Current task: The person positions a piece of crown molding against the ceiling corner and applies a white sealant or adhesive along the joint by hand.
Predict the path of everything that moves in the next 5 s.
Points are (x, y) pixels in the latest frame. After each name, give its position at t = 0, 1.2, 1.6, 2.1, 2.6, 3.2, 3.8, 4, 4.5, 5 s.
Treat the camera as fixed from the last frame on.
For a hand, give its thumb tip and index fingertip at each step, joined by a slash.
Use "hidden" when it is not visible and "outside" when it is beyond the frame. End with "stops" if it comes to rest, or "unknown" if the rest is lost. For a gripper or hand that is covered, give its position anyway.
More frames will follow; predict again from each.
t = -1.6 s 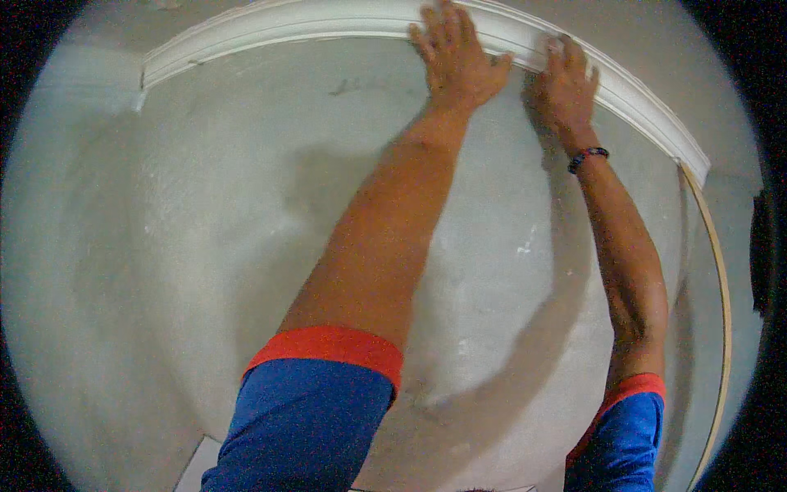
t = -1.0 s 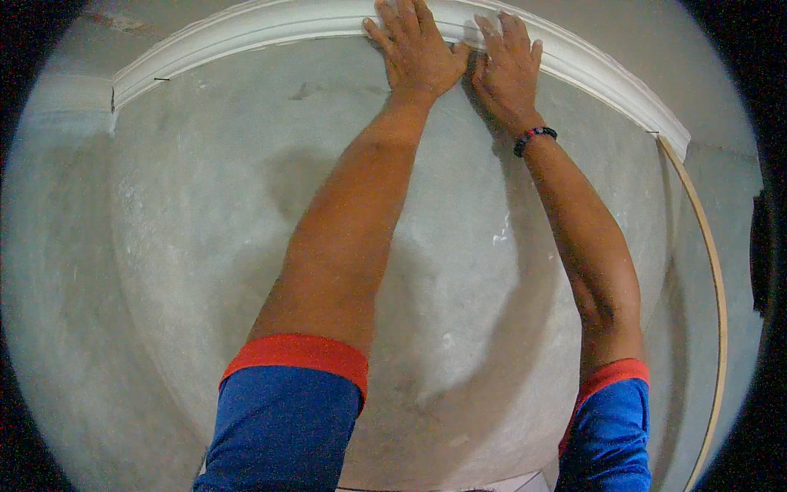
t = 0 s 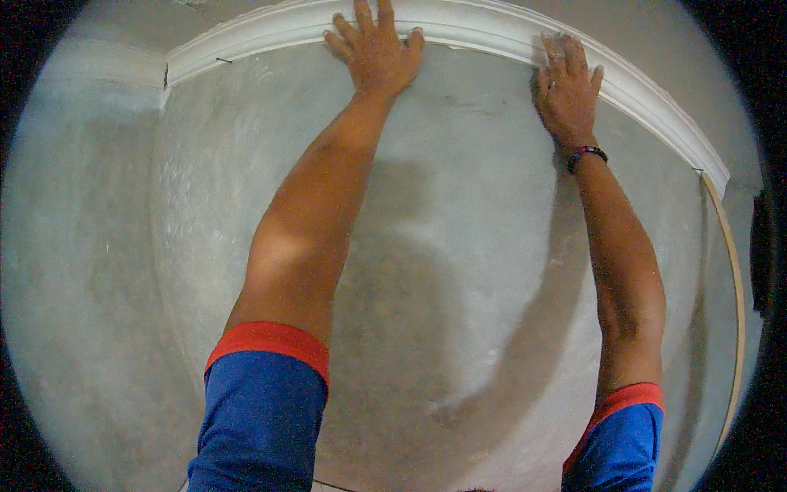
white crown molding strip: (507, 32) (496, 39) (485, 34) (472, 28) (472, 27) (470, 24) (480, 25) (483, 27) (477, 38) (526, 33)
right hand: (541, 68)/(543, 37) (499, 61)/(508, 37) (500, 59)/(509, 34) (497, 56)/(504, 29) (496, 54)/(505, 29) (497, 54)/(503, 26) (502, 53)/(513, 27) (498, 53)/(510, 27) (489, 49)/(502, 23) (661, 121)/(675, 113)

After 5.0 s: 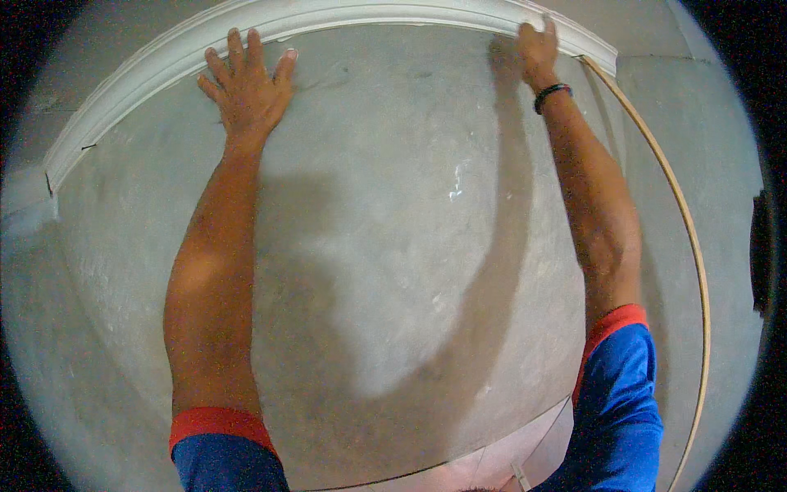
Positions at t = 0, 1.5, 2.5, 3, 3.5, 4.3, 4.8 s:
white crown molding strip: (307, 14) (287, 33) (287, 35) (242, 62) (235, 50) stops
left hand: (290, 55)/(251, 30) (268, 89)/(228, 64) (264, 86)/(222, 61) (257, 88)/(224, 64) (223, 99)/(191, 76) (167, 152)/(133, 153) (172, 146)/(130, 142)
right hand: (511, 24)/(526, 9) (440, 38)/(438, 27) (476, 65)/(482, 71) (332, 70)/(346, 87) (268, 102)/(285, 109) (210, 140)/(212, 133) (224, 89)/(200, 80)

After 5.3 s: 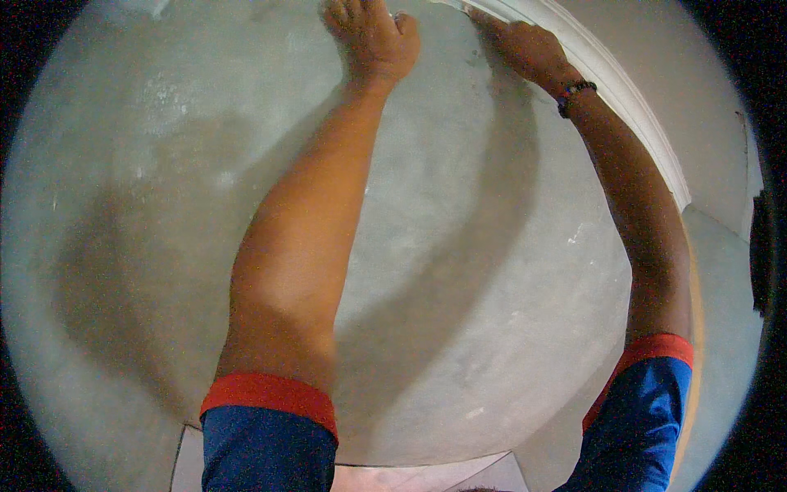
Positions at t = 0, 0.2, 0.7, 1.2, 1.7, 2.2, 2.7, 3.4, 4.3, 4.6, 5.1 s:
left hand: (397, 13)/outside (379, 18)/outside (365, 19)/outside (355, 7)/outside (349, 11)/outside (322, 17)/outside (320, 20)/outside (324, 7)/outside (354, 17)/outside (388, 16)/outside (258, 70)/(221, 59)
right hand: (498, 37)/(480, 12) (531, 64)/(510, 34) (544, 84)/(532, 51) (388, 21)/outside (460, 38)/(453, 1) (577, 115)/(570, 74) (612, 153)/(609, 116) (653, 194)/(661, 178) (637, 165)/(637, 173) (541, 92)/(542, 98) (353, 12)/(362, 21)

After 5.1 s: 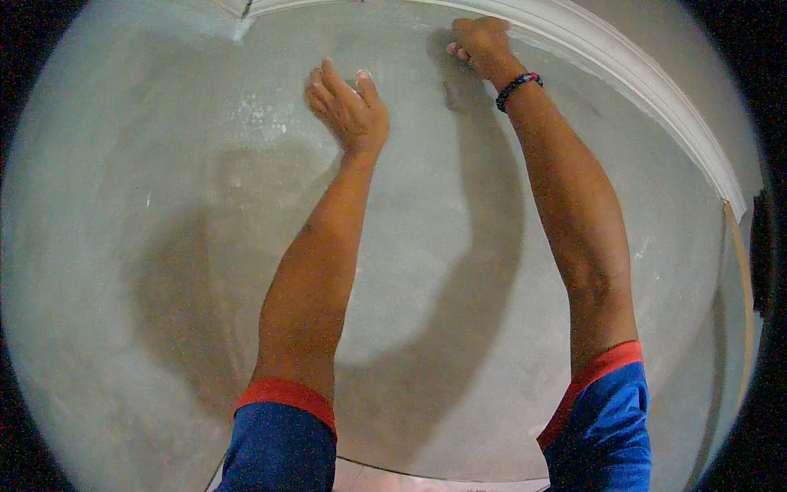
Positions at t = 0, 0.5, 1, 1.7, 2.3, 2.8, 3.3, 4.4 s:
left hand: (364, 76)/(326, 63) (374, 69)/(334, 53) (371, 71)/(327, 56) (377, 73)/(333, 55) (382, 71)/(340, 54) (380, 72)/(336, 53) (383, 78)/(343, 61) (386, 78)/(347, 62)
right hand: (443, 28)/(451, 38) (409, 18)/(419, 15) outside outside (555, 22)/outside (419, 19)/outside (438, 24)/(415, 6) (414, 32)/(403, 16)

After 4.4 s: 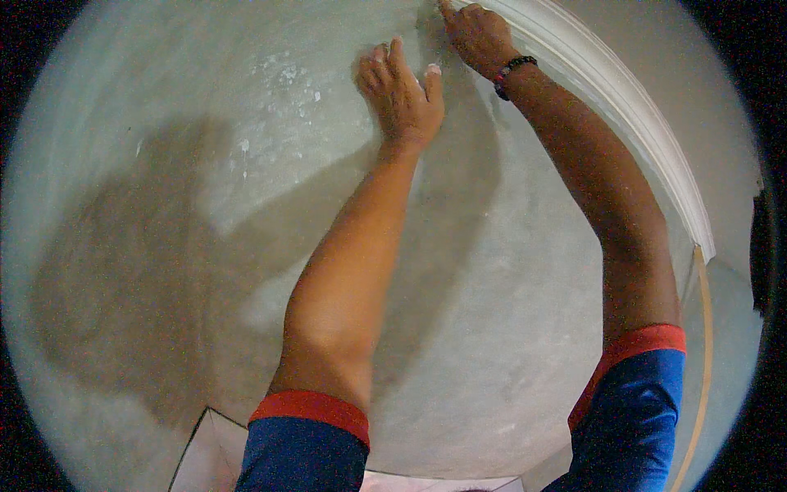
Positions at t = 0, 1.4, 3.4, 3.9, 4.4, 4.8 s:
left hand: (435, 70)/(397, 39) (477, 70)/(450, 30) unknown
right hand: (457, 26)/(448, 5) (627, 156)/(628, 127) (530, 89)/(534, 60) (557, 81)/(558, 47) (575, 97)/(579, 66) (555, 64)/(546, 27)

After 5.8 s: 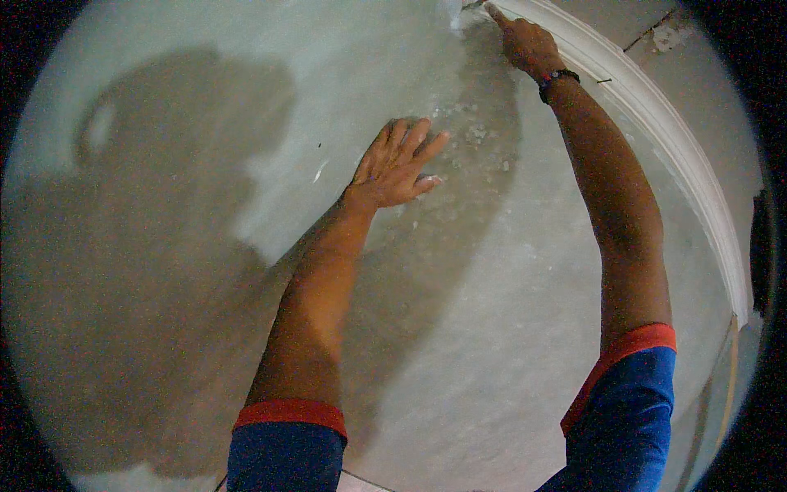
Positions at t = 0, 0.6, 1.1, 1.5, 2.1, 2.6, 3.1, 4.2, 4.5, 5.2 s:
left hand: (433, 180)/(445, 133) (433, 176)/(441, 133) (439, 177)/(445, 134) (438, 176)/(446, 134) (430, 179)/(438, 133) (416, 184)/(422, 138) (405, 172)/(413, 127) (422, 176)/(434, 131) (434, 178)/(445, 133) (443, 179)/(451, 134)
right hand: (508, 31)/(494, 6) (489, 28)/(465, 10) (483, 29)/(475, 15) (490, 31)/(470, 12) (486, 33)/(469, 14) (488, 39)/(474, 20) (534, 69)/(525, 41) (532, 66)/(510, 32) (509, 34)/(486, 15) (502, 23)/(482, 7)

